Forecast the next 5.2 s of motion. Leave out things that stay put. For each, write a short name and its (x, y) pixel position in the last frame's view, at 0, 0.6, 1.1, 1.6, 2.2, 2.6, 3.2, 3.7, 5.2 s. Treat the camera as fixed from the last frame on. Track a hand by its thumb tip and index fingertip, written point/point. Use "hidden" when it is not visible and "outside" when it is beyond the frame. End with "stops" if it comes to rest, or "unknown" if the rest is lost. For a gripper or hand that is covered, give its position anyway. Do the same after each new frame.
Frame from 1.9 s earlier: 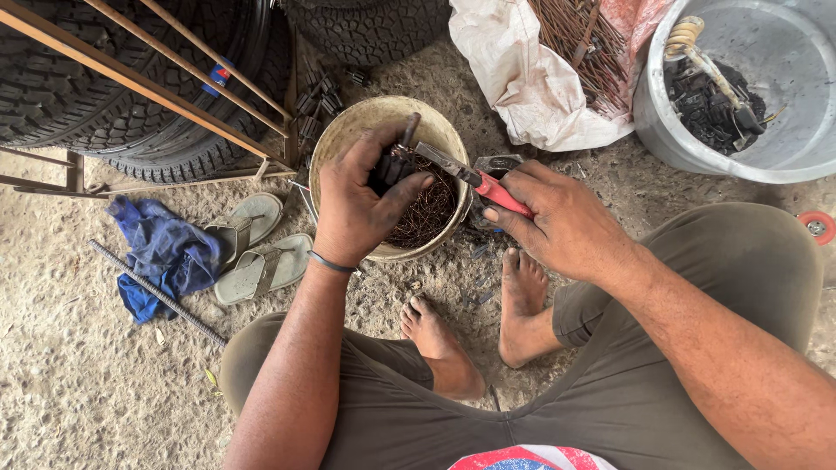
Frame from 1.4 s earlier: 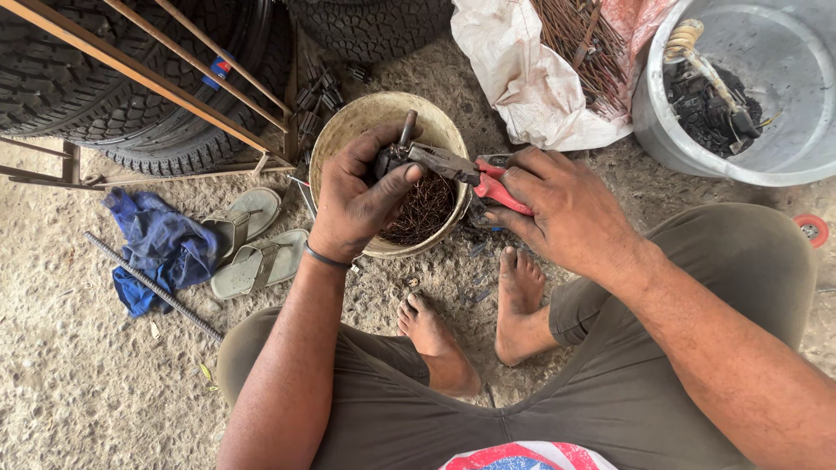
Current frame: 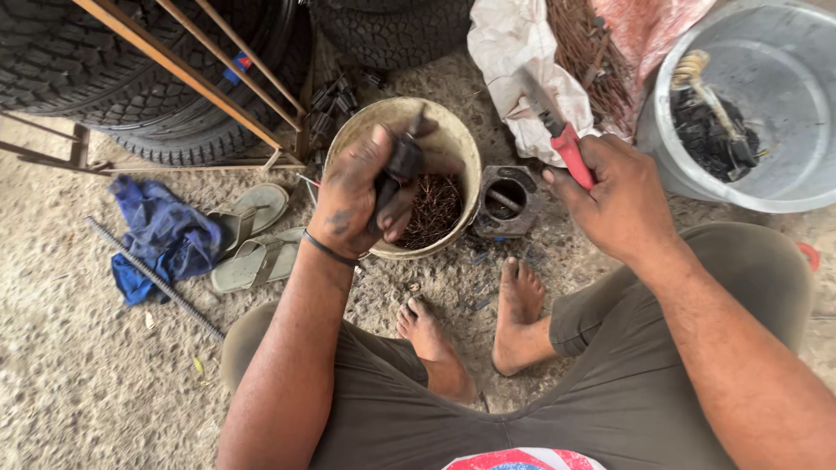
red-handled pliers: (560, 134) (552, 175) (477, 177) (499, 183) (490, 229) (531, 174) (653, 80) (629, 99) (782, 94)
black motor armature with shaft: (402, 159) (349, 144) (403, 156) (354, 148) (327, 120) (320, 123) (390, 163) (293, 145) (308, 171)
left hand: (381, 135)/(422, 130) (334, 121)/(349, 111) (396, 139)/(410, 129) (344, 119)/(367, 111) (352, 118)/(318, 110) (317, 135)/(314, 107) (398, 180)/(403, 146) (264, 102)/(296, 98) (294, 145)/(336, 128)
right hand: (550, 177)/(573, 164) (538, 203)/(549, 182) (487, 219)/(498, 189) (493, 218)/(504, 208) (497, 272)/(501, 240) (516, 221)/(543, 219) (617, 124)/(629, 140) (600, 144)/(617, 153) (739, 87)/(748, 92)

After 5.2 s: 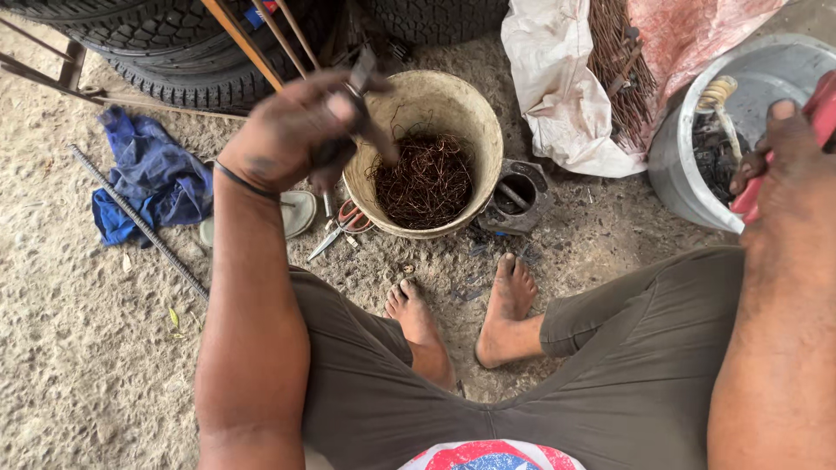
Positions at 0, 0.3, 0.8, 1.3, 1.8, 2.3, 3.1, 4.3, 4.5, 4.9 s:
red-handled pliers: (813, 120) (803, 117) (621, 123) (545, 162) (500, 195) (481, 235) (522, 152) (513, 171) (498, 179) (517, 172)
black motor armature with shaft: (342, 120) (327, 108) (330, 101) (415, 145) (386, 130) (399, 106) (418, 113) (448, 134) (428, 102) (417, 109)
left hand: (337, 88)/(376, 81) (308, 72)/(373, 73) (356, 81)/(355, 51) (462, 170)/(462, 150) (407, 123)/(397, 116) (409, 108)/(410, 64) (446, 139)/(438, 77) (451, 101)/(461, 98) (426, 71)/(430, 76) (409, 107)/(420, 90)
right hand: (773, 108)/(780, 114) (807, 96)/(780, 126) (596, 161)/(611, 150) (544, 189)/(551, 188) (505, 228)/(512, 212) (494, 260)/(496, 260) (520, 196)/(530, 161) (510, 212)/(522, 189) (491, 223)/(505, 222) (509, 207)/(527, 208)

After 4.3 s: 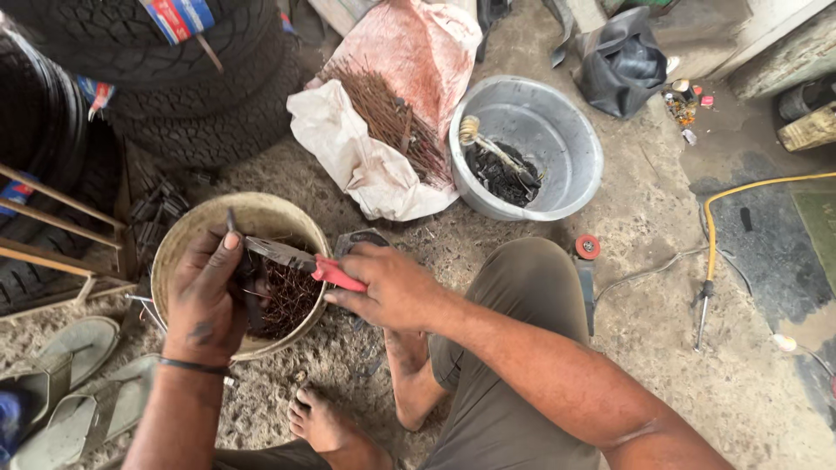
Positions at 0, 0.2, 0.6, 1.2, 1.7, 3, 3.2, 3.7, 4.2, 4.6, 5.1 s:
red-handled pliers: (321, 268) (313, 279) (327, 266) (314, 268) (329, 247) (328, 285) (326, 285) (314, 296) (327, 271) (322, 269) (331, 247)
black motor armature with shaft: (242, 264) (211, 243) (197, 256) (198, 253) (215, 256) (243, 265) (240, 266) (217, 255) (184, 264) (163, 256) (209, 268)
left hand: (229, 237)/(241, 229) (195, 219)/(205, 220) (186, 258)/(194, 238) (200, 250)/(196, 222) (250, 274)/(216, 225) (261, 277)/(241, 236) (261, 282)/(235, 241) (218, 247)/(241, 235) (173, 237)/(189, 239) (186, 241)/(184, 228) (240, 288)/(231, 246)
right hand: (333, 303)/(338, 278) (322, 321)/(338, 310) (333, 298)/(351, 291) (333, 304)/(329, 274) (338, 287)/(337, 261) (341, 321)/(366, 312) (340, 324)/(365, 319) (329, 320)/(309, 329) (334, 315)/(330, 303) (334, 310)/(330, 284) (351, 287)/(337, 253)

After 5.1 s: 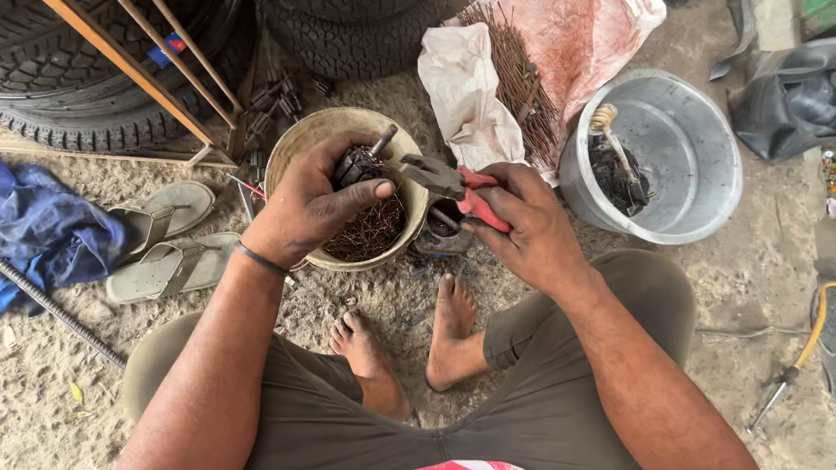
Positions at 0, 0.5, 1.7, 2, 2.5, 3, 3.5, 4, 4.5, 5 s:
red-handled pliers: (465, 188) (452, 207) (438, 219) (419, 238) (486, 205) (424, 222) (455, 198) (451, 200) (448, 197) (435, 224)
black motor armature with shaft: (357, 167) (364, 184) (344, 144) (323, 144) (344, 138) (308, 120) (341, 151) (369, 169) (366, 158) (348, 135)
left hand: (382, 197)/(379, 154) (405, 200)/(399, 171) (315, 99)/(353, 114) (293, 92)/(326, 103) (342, 128)/(338, 104) (325, 117)/(321, 94) (361, 173)/(354, 127) (389, 198)/(388, 148) (387, 170)/(372, 132) (333, 116)/(353, 100)
right hand: (468, 234)/(470, 196) (466, 242)/(465, 209) (438, 271)/(440, 252) (426, 281)/(429, 263) (472, 229)/(484, 212) (433, 261)/(436, 235) (456, 240)/(457, 198) (455, 240)/(461, 210) (455, 232)/(471, 212) (457, 251)/(454, 221)

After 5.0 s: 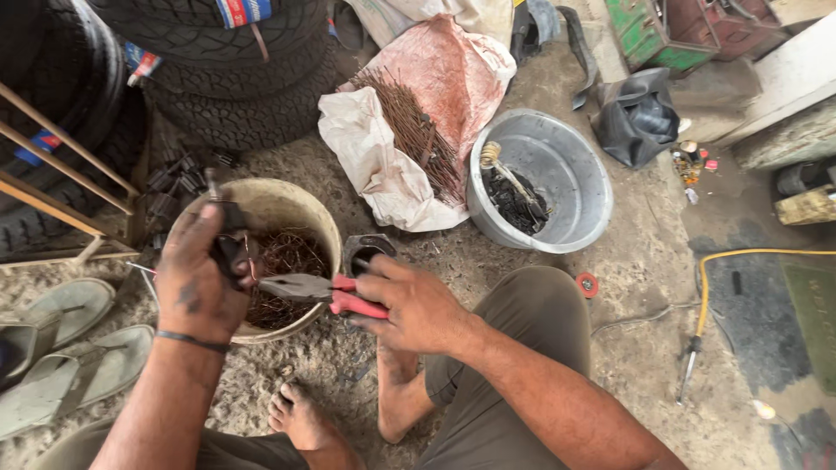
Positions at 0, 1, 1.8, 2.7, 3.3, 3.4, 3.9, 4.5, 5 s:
red-handled pliers: (334, 292) (409, 264) (398, 219) (345, 259) (335, 264) (361, 244) (366, 233) (398, 248) (428, 200)
black motor armature with shaft: (227, 228) (191, 206) (161, 213) (175, 237) (215, 234) (241, 240) (150, 211) (137, 236) (12, 234)
left hand: (207, 215)/(227, 195) (174, 228)/(152, 202) (134, 192)/(170, 189) (172, 228)/(186, 214) (185, 220)/(227, 216) (222, 224)/(258, 230) (181, 231)/(150, 193) (169, 225)/(102, 211) (57, 210)/(27, 203)
right hand: (361, 313)/(351, 285) (406, 284)/(409, 260) (399, 254)/(406, 235) (354, 292)/(365, 273) (342, 292)/(347, 275) (351, 272)/(364, 267) (360, 278)/(372, 263) (388, 283)/(401, 273) (414, 238)/(419, 230)

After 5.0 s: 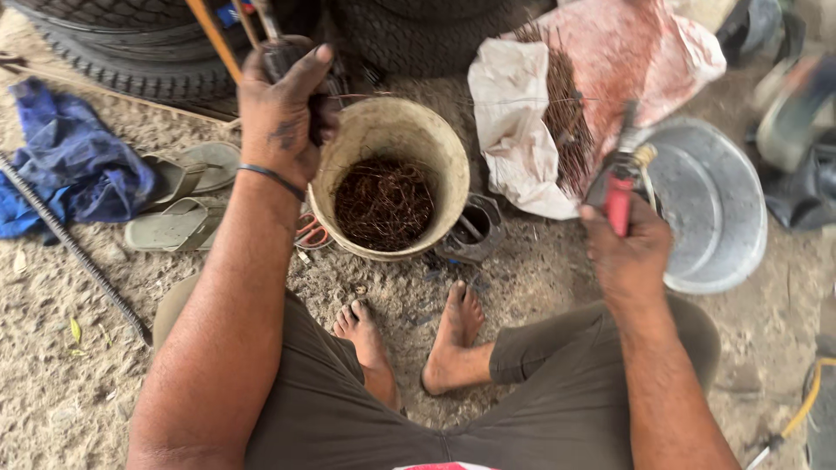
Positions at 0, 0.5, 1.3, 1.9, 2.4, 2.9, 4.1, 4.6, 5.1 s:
red-handled pliers: (620, 180) (455, 254) (515, 217) (516, 203) (506, 212) (545, 189) (599, 198) (620, 179) (688, 168)
black motor armature with shaft: (287, 65) (381, 98) (430, 146) (445, 158) (437, 131) (443, 144) (401, 133) (433, 138) (444, 161)
left hand: (326, 57)/(303, 44) (413, 118)/(400, 83) (454, 170)/(443, 141) (468, 180)/(464, 140) (434, 118)/(440, 107) (433, 101)/(473, 124) (401, 94)/(419, 107) (434, 112)/(444, 123) (461, 165)/(458, 147)
right hand: (584, 212)/(592, 206) (478, 278)/(470, 262) (513, 253)/(534, 246) (511, 244)/(524, 216) (495, 250)/(501, 223) (537, 223)/(549, 203) (576, 226)/(595, 203) (590, 210)/(614, 210) (639, 190)/(652, 197)

